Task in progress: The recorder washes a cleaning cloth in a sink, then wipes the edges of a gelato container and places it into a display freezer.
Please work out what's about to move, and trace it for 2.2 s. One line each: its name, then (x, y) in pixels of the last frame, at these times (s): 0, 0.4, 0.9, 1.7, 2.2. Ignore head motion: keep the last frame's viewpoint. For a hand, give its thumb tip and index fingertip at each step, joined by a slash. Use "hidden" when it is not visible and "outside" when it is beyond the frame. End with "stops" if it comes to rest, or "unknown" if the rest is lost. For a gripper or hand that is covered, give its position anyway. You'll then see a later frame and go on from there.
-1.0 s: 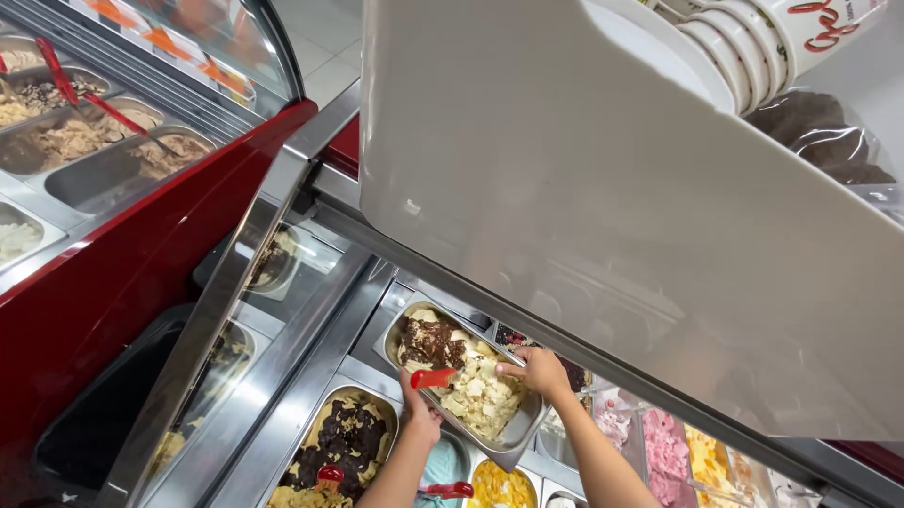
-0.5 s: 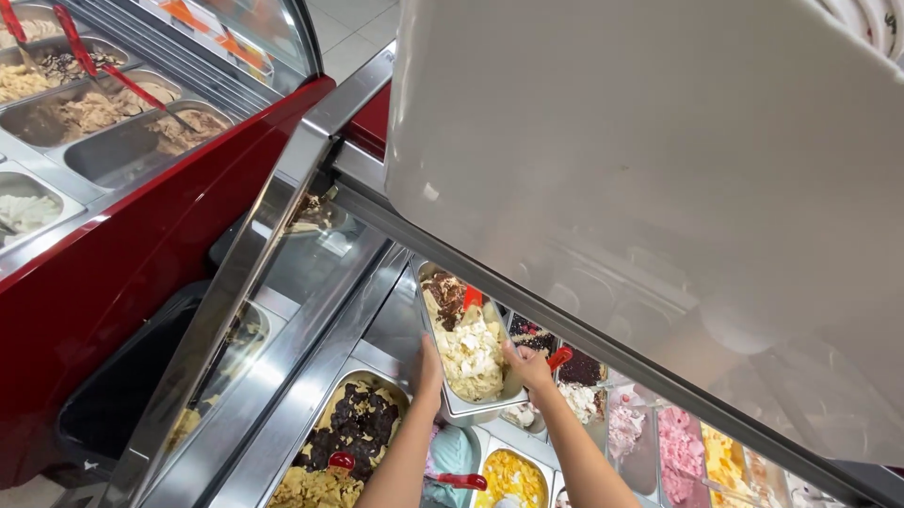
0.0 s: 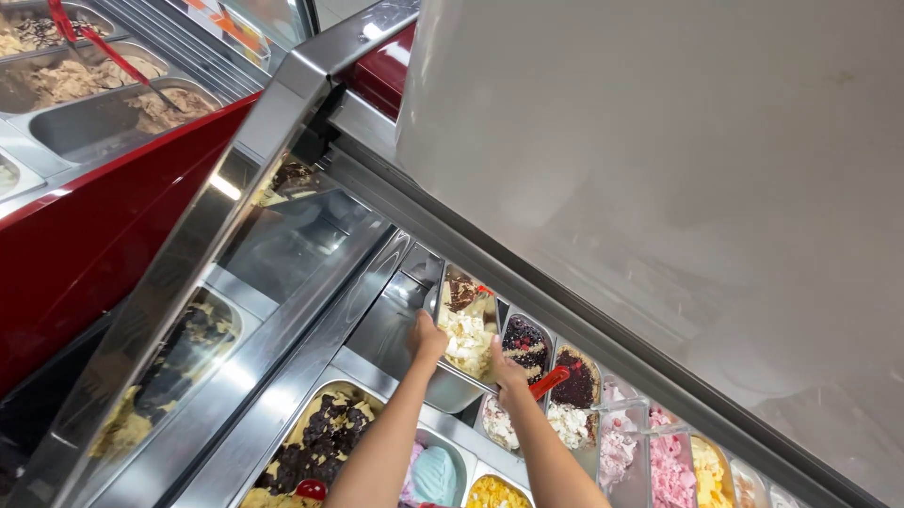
steel tub of cream and chocolate gelato with red spatula: (466, 332) (454, 325) (420, 312) (391, 306) (395, 307)
left hand: (436, 324)/(431, 320) (421, 324)/(419, 324) (426, 330)/(418, 310) (389, 438)/(397, 417) outside
right hand: (493, 334)/(486, 362) (480, 340)/(470, 363) (430, 381)/(434, 378) (410, 247)/(423, 267) (430, 265)/(439, 255)

